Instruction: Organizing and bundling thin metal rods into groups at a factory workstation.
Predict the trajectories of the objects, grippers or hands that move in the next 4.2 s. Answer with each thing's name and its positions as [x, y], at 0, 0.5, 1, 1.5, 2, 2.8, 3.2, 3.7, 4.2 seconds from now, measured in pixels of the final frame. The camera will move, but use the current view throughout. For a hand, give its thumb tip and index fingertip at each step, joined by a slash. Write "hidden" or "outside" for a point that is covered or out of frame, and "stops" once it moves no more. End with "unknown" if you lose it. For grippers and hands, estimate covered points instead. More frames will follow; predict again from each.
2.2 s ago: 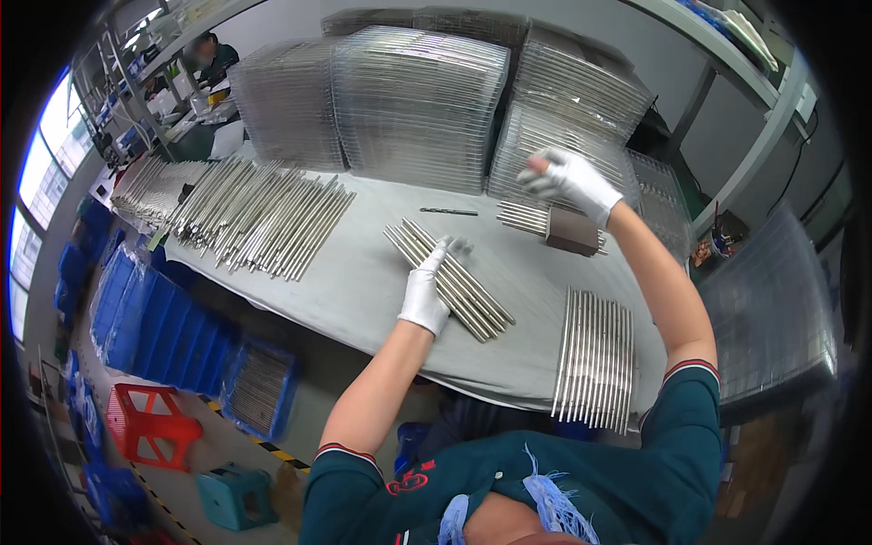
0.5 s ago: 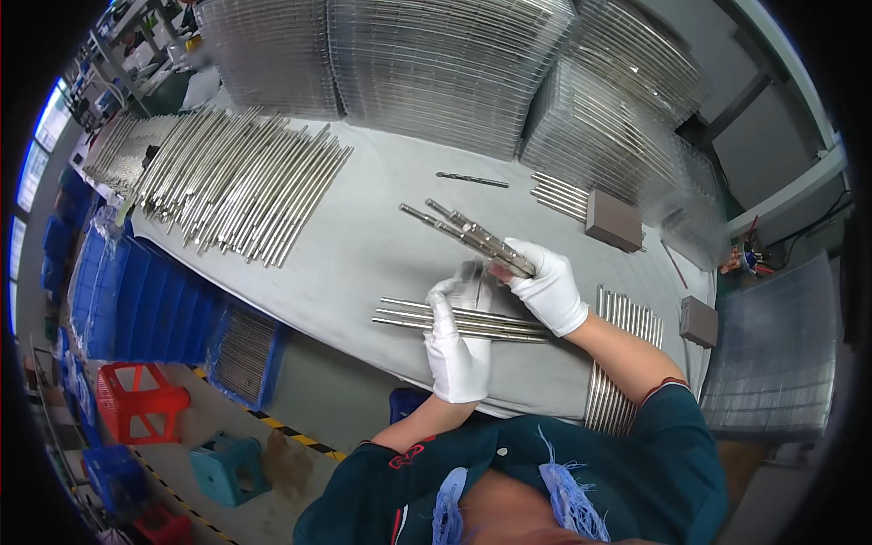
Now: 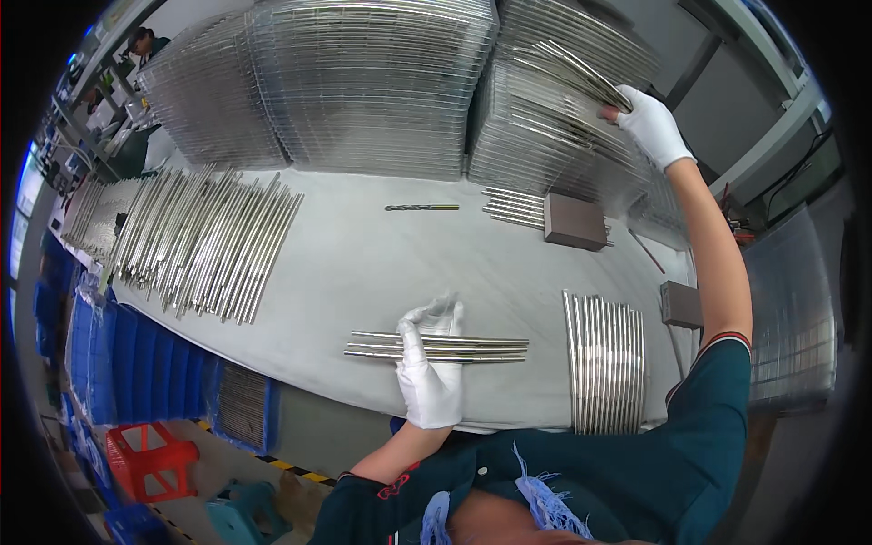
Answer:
bunch of metal rods: [439, 347] [440, 346] [440, 345] [440, 343] [441, 343] [445, 319] [446, 314] [448, 311] [458, 332]
small bunch of metal rods: [583, 76] [558, 77] [545, 72] [547, 69] hidden hidden hidden hidden hidden
single metal rod: hidden hidden hidden [570, 124] [568, 98] hidden hidden hidden hidden
left hand: [404, 322]/[429, 311] [398, 321]/[427, 309] [397, 320]/[426, 308] [399, 316]/[425, 303] [400, 315]/[422, 299] [408, 288]/[425, 272] [405, 285]/[420, 272] [389, 284]/[418, 264] [392, 284]/[411, 269]
right hand: [606, 111]/[609, 93] [584, 105]/[589, 89] [571, 94]/[572, 78] [588, 82]/[592, 80] [569, 112]/[575, 109] [484, 469]/[464, 461] [478, 478]/[478, 465] [540, 403]/[536, 379] [525, 353]/[523, 322]

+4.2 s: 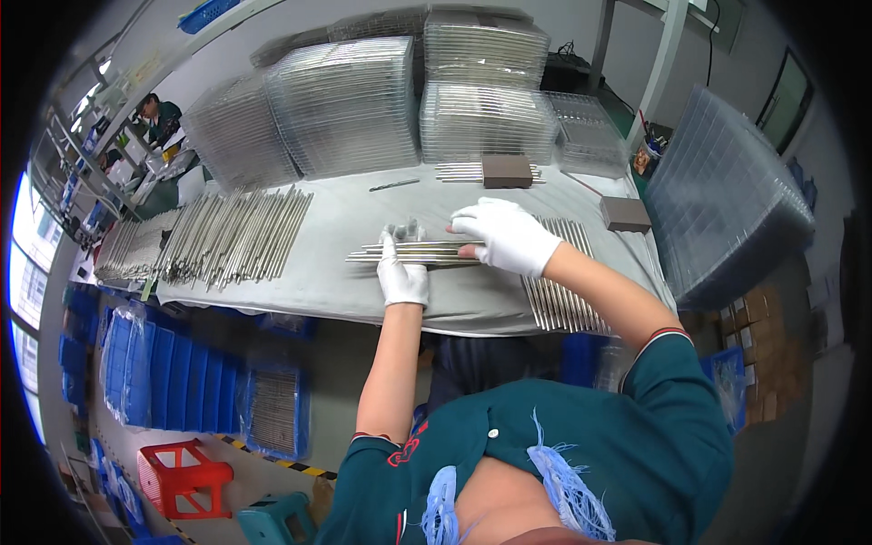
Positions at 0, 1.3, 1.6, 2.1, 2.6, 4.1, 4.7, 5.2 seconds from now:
clear plastic tray: hidden [737, 193] [720, 191] [721, 197] [724, 196] [586, 52] [481, 103] [486, 104]
left hand: [377, 233]/[391, 225] [399, 240]/[386, 222] [397, 240]/[385, 222] [400, 237]/[387, 220] [401, 237]/[389, 218] [396, 241]/[391, 224] [399, 246]/[394, 229] [382, 235]/[394, 225]
right hand: [469, 248]/[462, 225] [800, 164]/[795, 171] [779, 179]/[782, 192] [787, 172]/[792, 182] [792, 160]/[797, 178] [672, 19]/[659, 25] [476, 127]/[476, 102] [457, 217]/[446, 182]

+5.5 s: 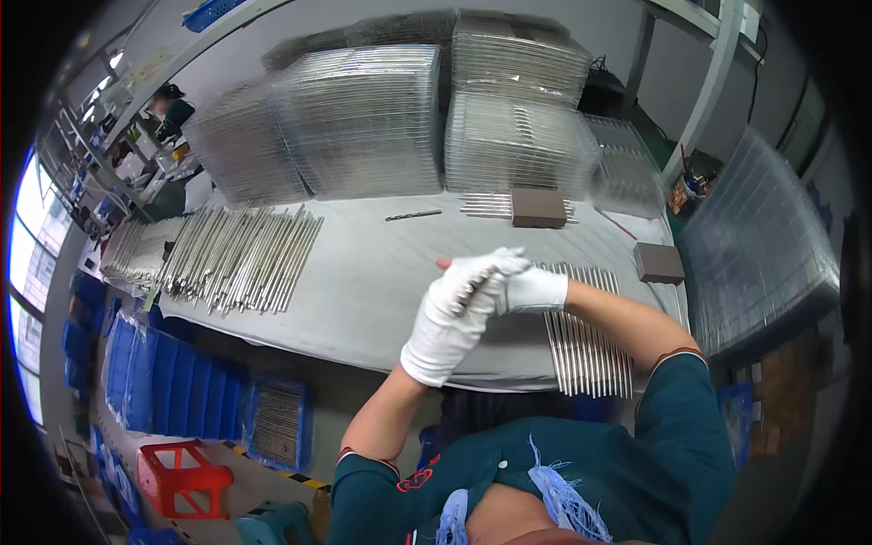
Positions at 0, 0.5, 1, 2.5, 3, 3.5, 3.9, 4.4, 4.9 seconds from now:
bunch of metal rods: [474, 285] [451, 302] [525, 111] [511, 116] hidden hidden hidden hidden hidden
large bunch of metal rods: [587, 331] [587, 331] [587, 331] [587, 331] [582, 329] [551, 338] [513, 337] [514, 359] [517, 358]
left hand: [492, 278]/[502, 267] [428, 256]/[449, 252] [427, 270]/[445, 259] [425, 273]/[444, 266] [431, 272]/[444, 266] [487, 307]/[485, 287] [499, 265]/[496, 258] [500, 284]/[497, 278] [486, 372]/[509, 349]
right hand: [475, 318]/[459, 291] [472, 330]/[460, 339] [560, 131]/[558, 117] [543, 123]/[543, 103] [574, 337]/[561, 290] [515, 340]/[505, 292] [509, 271]/[509, 260] [513, 289]/[513, 275] [566, 370]/[549, 331]

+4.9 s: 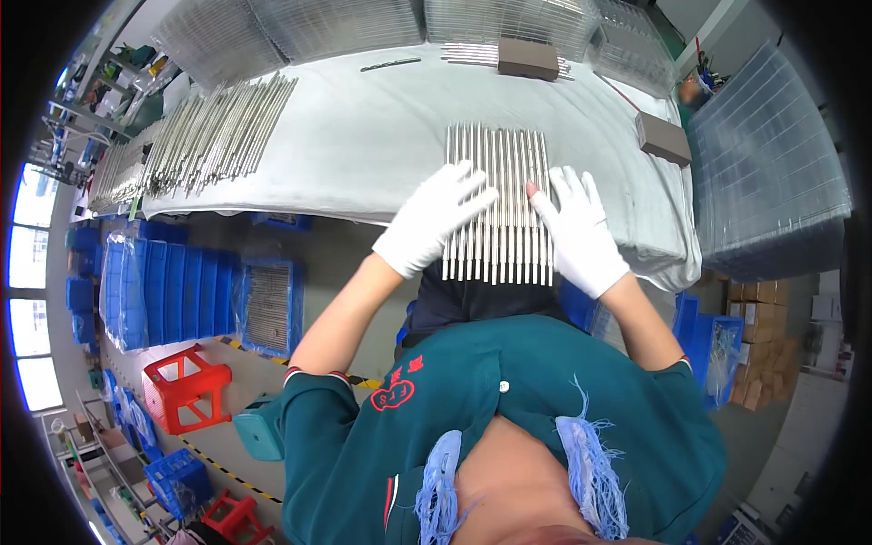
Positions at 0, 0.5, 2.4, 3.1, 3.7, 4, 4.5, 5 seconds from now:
large bunch of metal rods: [499, 204] [512, 111] [515, 223] [447, 93] [462, 102] [461, 102] [536, 244] [461, 126]
left hand: [464, 220]/[490, 195] [539, 124]/[544, 93] [528, 211]/[547, 183] [490, 82]/[487, 58] [506, 109]/[497, 87] [507, 120]/[500, 91] [517, 230]/[527, 206] [510, 146]/[495, 84]
right hand: [555, 230]/[538, 182] [532, 127]/[506, 102] [495, 146]/[471, 159] [436, 164]/[431, 133] [464, 182]/[449, 127] [603, 114]/[545, 117] [529, 204]/[500, 244] [458, 201]/[444, 172]

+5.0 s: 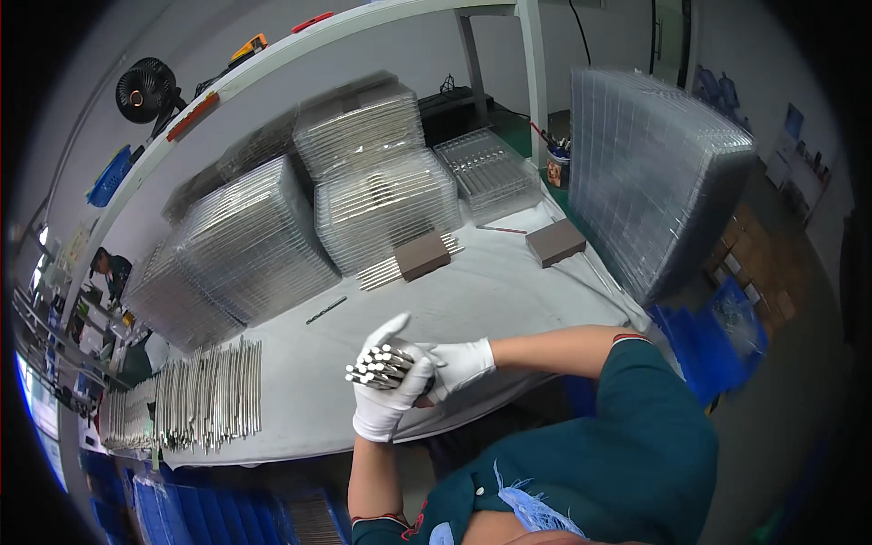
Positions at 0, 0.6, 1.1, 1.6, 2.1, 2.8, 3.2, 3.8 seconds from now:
large bunch of metal rods: [388, 368] [375, 345] [386, 347] [394, 344] stops
small bunch of metal rods: hidden hidden [378, 308] [432, 274] [368, 160] [366, 173] [366, 172] [359, 178]
left hand: [429, 360]/[398, 316] [358, 312]/[361, 320] [358, 318]/[363, 312] [364, 318]/[363, 306] [362, 315]/[366, 307] stops
right hand: [420, 408]/[401, 392] [377, 368]/[390, 376] [400, 329]/[418, 321] [429, 303]/[422, 295] [403, 159]/[400, 149] [394, 166]/[390, 157] [392, 167]/[390, 154] [379, 168]/[378, 153]

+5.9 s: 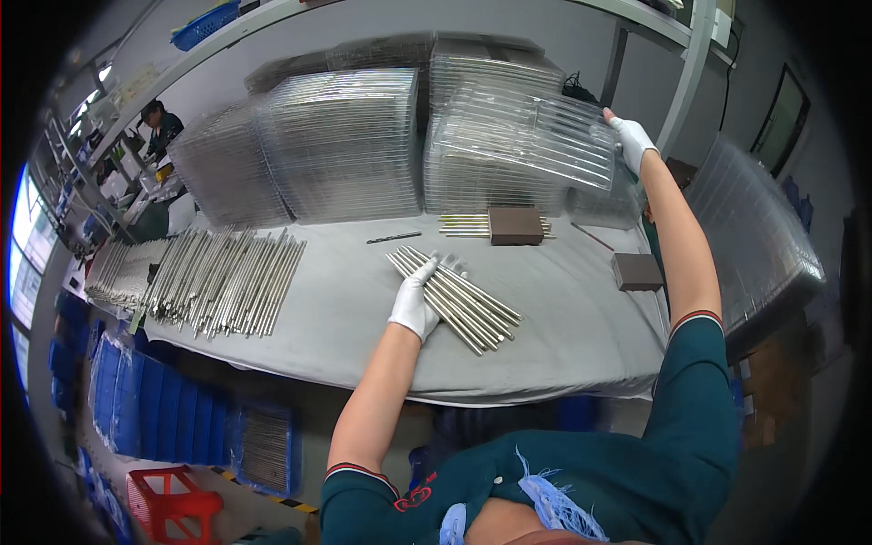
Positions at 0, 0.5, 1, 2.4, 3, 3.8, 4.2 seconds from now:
large bunch of metal rods: [454, 298] [440, 305] [439, 302] [428, 302] stops
clear plastic tray: [529, 132] [472, 142] stops
small bunch of metal rods: hidden hidden hidden [462, 211] [475, 136] [467, 131] [465, 132]
left hand: [435, 259]/[439, 253] [418, 267]/[423, 260] [417, 263]/[422, 252] [406, 259]/[415, 250] stops
right hand: [615, 103]/[610, 114] [468, 160]/[472, 142] [449, 228]/[455, 225] [509, 193]/[492, 186] [504, 147]/[506, 134] [495, 136]/[499, 122] [492, 138]/[495, 121]

